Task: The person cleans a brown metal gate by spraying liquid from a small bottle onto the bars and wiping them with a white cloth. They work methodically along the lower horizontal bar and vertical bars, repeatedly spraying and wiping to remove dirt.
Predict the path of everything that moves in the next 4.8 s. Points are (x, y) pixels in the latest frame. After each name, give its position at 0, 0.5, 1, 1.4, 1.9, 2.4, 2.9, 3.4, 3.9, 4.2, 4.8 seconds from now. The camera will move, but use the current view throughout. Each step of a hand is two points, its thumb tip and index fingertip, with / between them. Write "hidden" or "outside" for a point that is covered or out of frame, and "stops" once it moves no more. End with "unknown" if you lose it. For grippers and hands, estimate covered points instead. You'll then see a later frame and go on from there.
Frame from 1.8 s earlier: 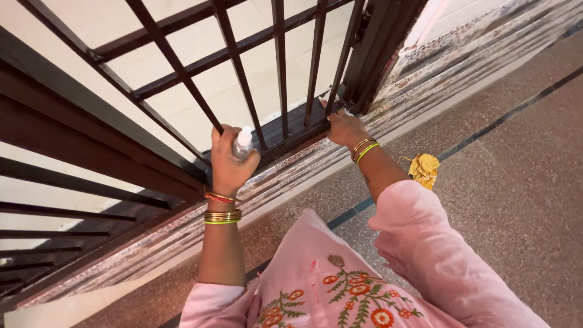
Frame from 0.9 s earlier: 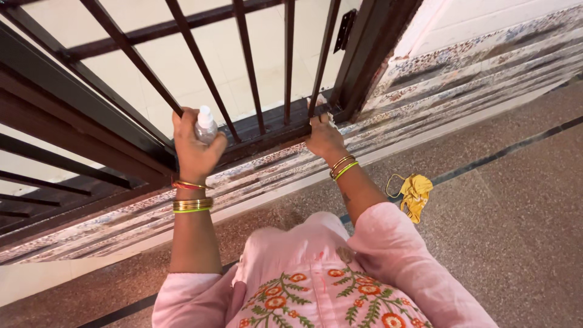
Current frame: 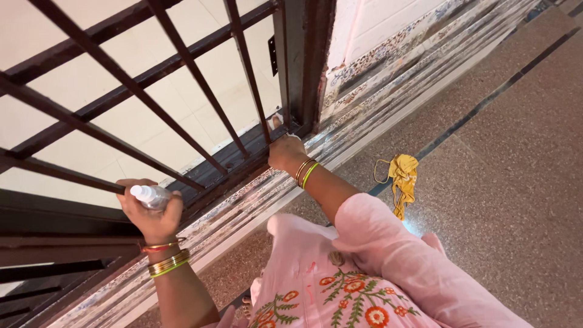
small clear spray bottle: (153, 197) (158, 185) (159, 189) (161, 193) (162, 200) (163, 196) (167, 200) (195, 193) (199, 195) (202, 203) (206, 209)
white wiping cloth: (282, 129) (292, 143) (315, 94) (302, 127) (296, 121) (290, 121) (290, 152) (290, 153) (300, 152) (266, 183) (262, 199)
left hand: (174, 194)/(152, 188) (177, 183)/(153, 176) (173, 184)/(151, 178) (171, 182)/(146, 181) (169, 186)/(147, 188) (175, 185)/(148, 186) (177, 190)/(152, 193) (206, 186)/(176, 184) (209, 189)/(181, 186) (213, 199)/(183, 194) (217, 212)/(194, 204)
right hand: (276, 155)/(280, 152) (280, 168)/(277, 139) (317, 111)/(317, 96) (298, 165)/(293, 131) (291, 150)/(292, 115) (291, 145)/(285, 122) (289, 161)/(275, 155) (292, 157)/(285, 150) (277, 153)/(287, 138) (241, 198)/(249, 173) (200, 258)/(203, 248)

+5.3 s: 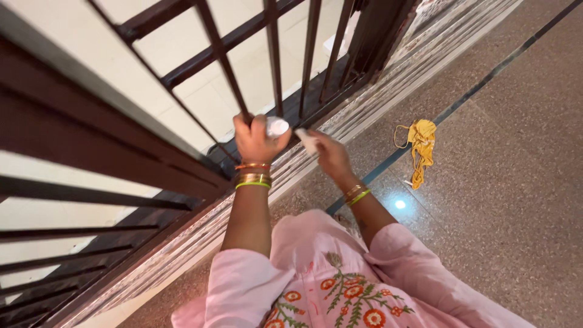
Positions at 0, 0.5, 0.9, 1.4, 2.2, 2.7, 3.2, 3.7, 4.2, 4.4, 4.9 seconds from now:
small clear spray bottle: (275, 128) (271, 124) (272, 124) (279, 122) (286, 124) (283, 123) (282, 123) (279, 116) (278, 122) stops
white wiping cloth: (307, 140) (377, 81) (376, 69) (330, 106) (306, 140) outside (377, 66) (352, 83) (317, 96) (295, 116) (306, 101)
left hand: (285, 126)/(265, 118) (277, 114)/(262, 112) (278, 113)/(263, 111) (288, 113)/(269, 110) (294, 119)/(273, 112) (289, 113)/(271, 111) (289, 112)/(271, 111) (286, 111)/(270, 109) (285, 114)/(267, 113) stops
right hand: (315, 142)/(311, 129) (387, 86)/(392, 82) (368, 82)/(380, 63) (323, 113)/(328, 104) (311, 144)/(308, 134) (419, 5)/outside (374, 76)/(379, 70) (353, 87)/(354, 81) (317, 148)/(310, 115) (286, 172)/(277, 146) (313, 146)/(307, 121)

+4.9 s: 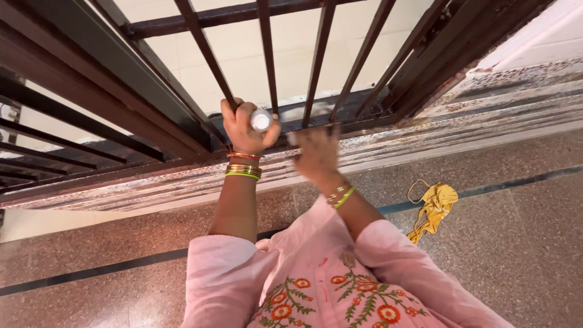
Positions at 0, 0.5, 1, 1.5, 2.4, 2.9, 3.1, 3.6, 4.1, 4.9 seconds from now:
small clear spray bottle: (261, 120) (262, 119) (280, 123) (258, 198) (249, 211) (248, 209) (248, 211) (246, 207) (248, 208) (234, 145)
white wiping cloth: (308, 113) (349, 113) (334, 110) (268, 119) (278, 119) (328, 145) (339, 141) (344, 117) (261, 113) (359, 91)
left hand: (272, 116)/(253, 107) (274, 118)/(253, 106) (286, 135)/(269, 114) (262, 208)/(254, 181) (250, 221)/(246, 203) (251, 219)/(248, 199) (251, 220)/(249, 201) (251, 218)/(246, 199) (252, 218)/(247, 198) (247, 144)/(234, 128)
right hand: (292, 157)/(299, 132) (329, 151)/(343, 122) (308, 149)/(317, 117) (250, 166)/(255, 135) (272, 148)/(268, 127) (340, 137)/(334, 133) (360, 136)/(350, 130) (338, 118)/(343, 108) (242, 158)/(249, 129) (339, 105)/(340, 89)

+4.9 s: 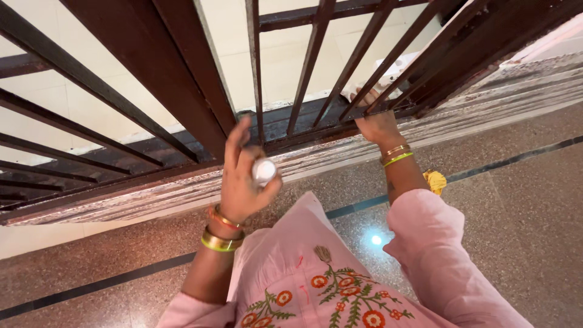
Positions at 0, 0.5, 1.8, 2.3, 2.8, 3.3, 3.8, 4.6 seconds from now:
small clear spray bottle: (263, 171) (277, 114) (313, 110) (305, 116) stops
white wiping cloth: (372, 97) (376, 93) (325, 129) (336, 134) (380, 123) (380, 121) (380, 120) (374, 120)
left hand: (276, 169)/(262, 154) (290, 125)/(276, 103) (315, 126)/(311, 98) (310, 129)/(304, 101) stops
right hand: (352, 113)/(352, 97) (337, 103)/(355, 83) (283, 150)/(286, 137) (297, 160)/(304, 130) (335, 136)/(352, 121) (334, 137)/(350, 106) (334, 137)/(349, 108) (331, 140)/(341, 118)

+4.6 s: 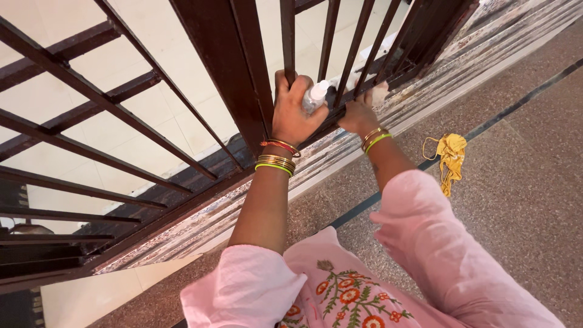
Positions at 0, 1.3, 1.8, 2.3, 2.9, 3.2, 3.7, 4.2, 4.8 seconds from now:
small clear spray bottle: (314, 97) (309, 104) (309, 105) (308, 105) (332, 104) (329, 104) (332, 104) (317, 104) (324, 107)
white wiping cloth: (375, 91) (353, 111) (392, 81) (397, 93) (356, 124) (329, 138) (380, 110) (414, 80) (416, 85)
left hand: (322, 104)/(310, 86) (317, 107)/(301, 94) (318, 109)/(300, 98) (316, 110)/(298, 99) (340, 113)/(325, 92) (338, 112)/(324, 95) (341, 108)/(326, 95) (328, 96)/(310, 90) (335, 93)/(313, 93)
right hand: (341, 121)/(345, 100) (338, 148)/(330, 116) (378, 112)/(369, 82) (380, 129)/(373, 95) (339, 162)/(332, 126) (316, 181)/(312, 148) (363, 142)/(364, 105) (395, 110)/(402, 75) (387, 120)/(400, 80)

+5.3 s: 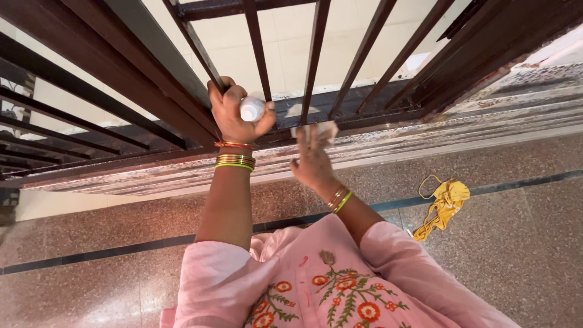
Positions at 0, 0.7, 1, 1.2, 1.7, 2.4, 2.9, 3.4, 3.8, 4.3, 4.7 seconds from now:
small clear spray bottle: (252, 109) (251, 108) (249, 109) (250, 111) (255, 113) (257, 141) (138, 140) (161, 117) (167, 119) (164, 125) (156, 126)
white wiping cloth: (316, 131) (322, 131) (392, 109) (397, 107) (336, 111) (311, 123) (296, 130) (297, 131) (281, 153) (186, 171) (207, 156)
left hand: (270, 99)/(241, 90) (271, 100)/(242, 91) (267, 100)/(239, 91) (268, 101)/(239, 92) (273, 114)/(244, 95) (260, 157)/(248, 129) (148, 143)/(127, 135) (173, 136)/(157, 107) (176, 140)/(164, 105) (176, 141)/(163, 113) (172, 139)/(153, 107)
right hand: (293, 160)/(304, 126) (306, 157)/(305, 128) (360, 139)/(373, 108) (363, 128)/(382, 88) (306, 141)/(319, 106) (263, 140)/(273, 120) (269, 147)/(284, 129) (270, 145)/(283, 119) (254, 164)/(275, 141) (149, 195)/(154, 171) (215, 179)/(198, 165)

